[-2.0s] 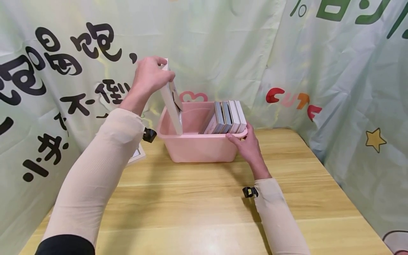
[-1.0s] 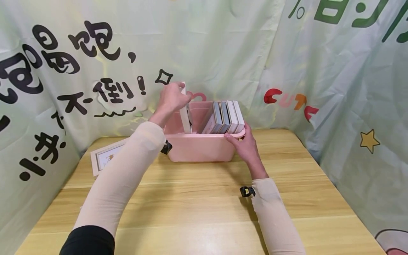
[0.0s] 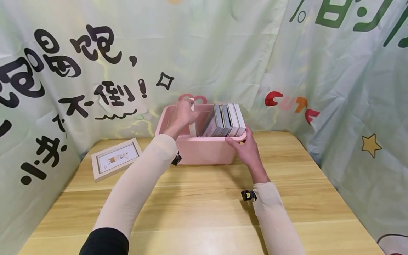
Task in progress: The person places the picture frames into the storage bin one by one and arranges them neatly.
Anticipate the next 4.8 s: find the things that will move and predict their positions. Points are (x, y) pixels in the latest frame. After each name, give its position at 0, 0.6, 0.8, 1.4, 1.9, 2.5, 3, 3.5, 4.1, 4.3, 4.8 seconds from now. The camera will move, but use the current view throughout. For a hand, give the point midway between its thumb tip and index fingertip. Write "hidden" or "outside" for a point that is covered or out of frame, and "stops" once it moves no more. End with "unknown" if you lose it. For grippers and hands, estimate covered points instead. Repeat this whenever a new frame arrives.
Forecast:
light wooden picture frame: (193, 124) (194, 125) (195, 125) (196, 126) (200, 125) (206, 125) stops
left hand: (198, 106) (201, 110) (202, 110) (203, 112) (206, 111) (212, 112) (214, 114) (213, 110) (209, 109) (204, 109) (192, 110)

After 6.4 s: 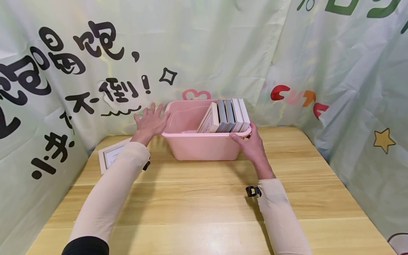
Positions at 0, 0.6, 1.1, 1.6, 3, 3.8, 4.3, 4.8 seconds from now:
left hand: (168, 107) (159, 109) (156, 115) (154, 125) (152, 143) (151, 148) stops

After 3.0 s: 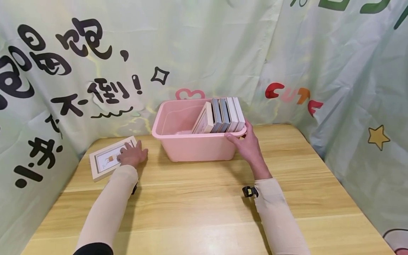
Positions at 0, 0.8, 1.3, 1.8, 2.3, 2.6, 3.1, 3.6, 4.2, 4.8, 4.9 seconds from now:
left hand: (145, 144) (144, 150) (143, 152) (143, 151) (142, 152) (140, 152) (139, 151) (139, 146) (137, 142) (134, 137) (133, 136)

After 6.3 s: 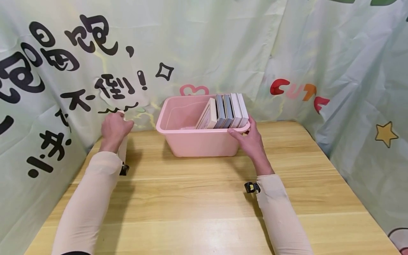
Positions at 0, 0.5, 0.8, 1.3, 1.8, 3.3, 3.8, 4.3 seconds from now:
light wooden picture frame with giraffe drawing: (121, 142) (118, 141) (116, 141) (115, 139) (119, 130) (133, 97) (143, 91) (154, 87)
left hand: (128, 119) (117, 121) (113, 123) (110, 115) (114, 107) (123, 68) (132, 59) (144, 58)

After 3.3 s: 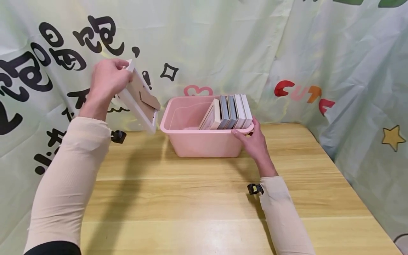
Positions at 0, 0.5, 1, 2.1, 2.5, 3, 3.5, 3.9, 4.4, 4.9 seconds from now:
light wooden picture frame with giraffe drawing: (138, 97) (148, 91) (159, 88) (171, 99) (175, 104) (179, 111) (184, 116) (186, 118) (190, 120) (194, 119)
left hand: (129, 68) (138, 60) (150, 59) (167, 73) (172, 81) (179, 89) (186, 97) (189, 100) (194, 102) (199, 106)

